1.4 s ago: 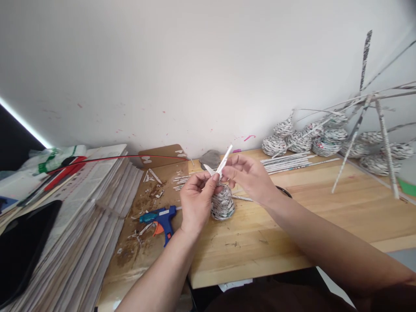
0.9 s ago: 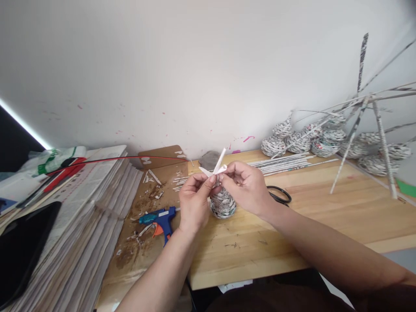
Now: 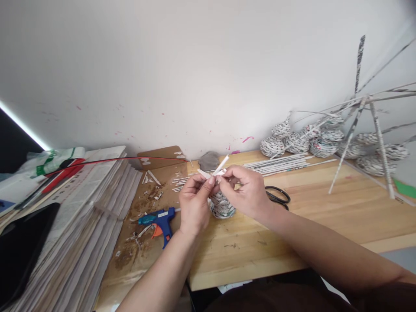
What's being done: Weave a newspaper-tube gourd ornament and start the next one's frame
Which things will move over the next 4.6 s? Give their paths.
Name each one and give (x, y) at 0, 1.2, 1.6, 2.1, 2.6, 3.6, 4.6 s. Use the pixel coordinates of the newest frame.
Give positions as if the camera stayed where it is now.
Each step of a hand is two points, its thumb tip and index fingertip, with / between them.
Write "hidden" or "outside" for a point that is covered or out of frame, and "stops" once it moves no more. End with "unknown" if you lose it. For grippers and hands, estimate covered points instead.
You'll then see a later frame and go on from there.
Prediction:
left hand: (215, 178)/(210, 178) (222, 182)/(214, 182) (214, 177)/(210, 176) (217, 181)/(213, 180) (215, 178)/(211, 180) (219, 180)/(212, 175) (226, 186)/(220, 181)
right hand: (219, 178)/(220, 182) (218, 179)/(221, 173) (213, 180)/(215, 180) (216, 175)/(216, 178) (216, 177)/(215, 177) (216, 180)/(218, 176) (219, 179)/(219, 174)

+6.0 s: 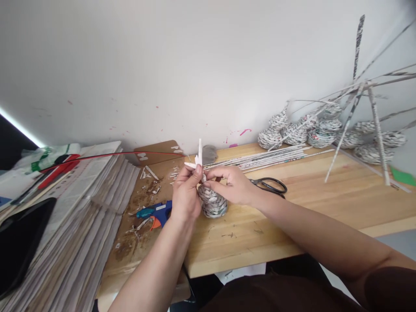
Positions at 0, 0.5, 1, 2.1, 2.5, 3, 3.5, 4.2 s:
woven newspaper gourd: (212, 198) (217, 206) (218, 210) (216, 194) (214, 197) (215, 198) (215, 197) (220, 192)
left hand: (205, 165)/(201, 170) (208, 166)/(207, 169) (208, 165)/(209, 168) (214, 169)/(213, 170) (216, 170)/(217, 173) (218, 173)/(217, 177) (212, 168)/(211, 173) (215, 170)/(212, 170)
right hand: (204, 184)/(206, 188) (204, 181)/(205, 189) (209, 173)/(205, 188) (215, 167)/(217, 169) (220, 168)/(217, 167) (215, 166)/(222, 165) (217, 164)/(220, 164) (217, 163)/(216, 161)

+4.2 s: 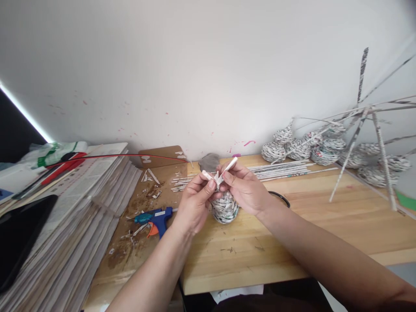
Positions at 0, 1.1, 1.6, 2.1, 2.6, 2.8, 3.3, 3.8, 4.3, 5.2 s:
woven newspaper gourd: (224, 205) (225, 200) (226, 202) (224, 209) (221, 205) (219, 204) (217, 206) (219, 206) (221, 206) outside
left hand: (220, 181)/(216, 180) (216, 180)/(215, 178) (221, 188)/(218, 187) (227, 191)/(221, 188) (221, 184)/(214, 183) (219, 182)/(212, 183) (220, 181)/(214, 183) (222, 182)/(221, 180) (221, 183)/(221, 185) outside
right hand: (223, 174)/(222, 172) (218, 180)/(219, 177) (220, 181)/(222, 180) (224, 187)/(221, 176) (217, 179)/(222, 181) (218, 177)/(217, 179) (220, 178)/(222, 182) (221, 178)/(223, 182) (223, 181)/(222, 184) (183, 235)/(186, 235)

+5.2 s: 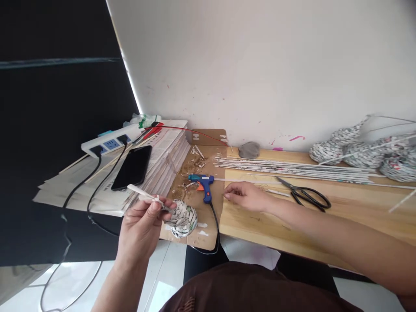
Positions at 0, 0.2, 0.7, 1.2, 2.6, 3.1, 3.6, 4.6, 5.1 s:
woven newspaper gourd: (179, 217) (177, 221) (172, 227) (177, 229) (199, 203) (199, 205) (200, 205) (195, 205) (193, 206)
blue hot glue gun: (204, 182) (204, 182) (202, 183) hidden (288, 245) (281, 246) (280, 247) (276, 246) (269, 250)
left hand: (162, 202)/(162, 201) (157, 209)/(158, 207) (157, 217)/(160, 214) (157, 227)/(158, 223) (215, 221)/(220, 221) (221, 225)/(227, 226) (220, 225)/(227, 229) (221, 230)/(228, 228) (222, 234)/(230, 232)
right hand: (224, 196)/(224, 198) (212, 192)/(218, 196) (208, 185)/(211, 195) unknown

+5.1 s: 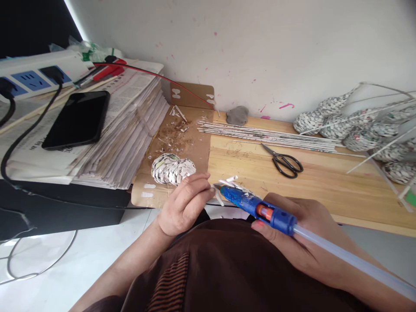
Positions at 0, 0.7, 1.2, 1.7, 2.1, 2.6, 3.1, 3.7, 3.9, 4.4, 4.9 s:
woven newspaper gourd: (174, 170) (174, 171) (179, 170) (182, 172) (185, 171) (185, 171) (182, 167) (178, 165) (180, 166) stops
blue hot glue gun: (259, 208) (275, 198) (271, 160) (260, 159) (263, 167) (256, 177) (265, 173) (286, 202) (274, 198) (267, 196) (265, 194)
left hand: (207, 197)/(216, 194) (205, 194)/(214, 194) (209, 194)/(218, 197) (212, 195)/(224, 195) (213, 192)/(224, 193) (215, 188)/(218, 193) (211, 182)/(219, 182) (211, 179)/(212, 167) (211, 183)/(217, 173) (211, 185)/(219, 181) (212, 187)/(222, 184)
right hand: (254, 223)/(272, 227) (271, 218)/(268, 219) (240, 187)/(246, 181) (230, 177)/(238, 182) (230, 183)/(232, 187) (227, 191)/(226, 191) (235, 188)/(237, 187) (261, 215)/(266, 218) (257, 211)/(264, 205) (254, 208)/(265, 204) (256, 209)/(258, 203)

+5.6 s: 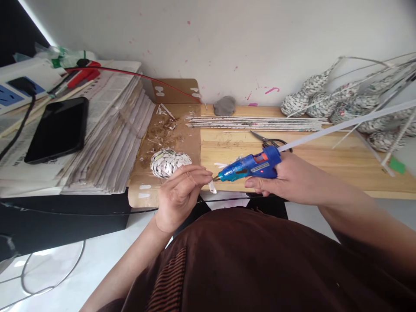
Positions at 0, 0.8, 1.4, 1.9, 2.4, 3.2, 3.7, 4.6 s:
woven newspaper gourd: (172, 164) (177, 158) (187, 165) (184, 148) (191, 160) (179, 166) (178, 165) (152, 197)
blue hot glue gun: (255, 166) (265, 158) (265, 162) (264, 163) (270, 159) (260, 153) (250, 157) (210, 150)
left hand: (204, 181)/(212, 180) (195, 165)/(197, 163) (179, 139)/(177, 135) (191, 144)/(190, 143) (193, 145)/(192, 144) (163, 128)/(167, 134) (168, 137)/(168, 126) (134, 189)/(143, 174)
right hand: (244, 184)/(251, 187) (260, 168)/(259, 183) (257, 169)/(257, 184) (255, 175)/(254, 188) (262, 167)/(256, 183) (254, 155)/(244, 166) (246, 156)/(237, 168) (208, 152)/(200, 160)

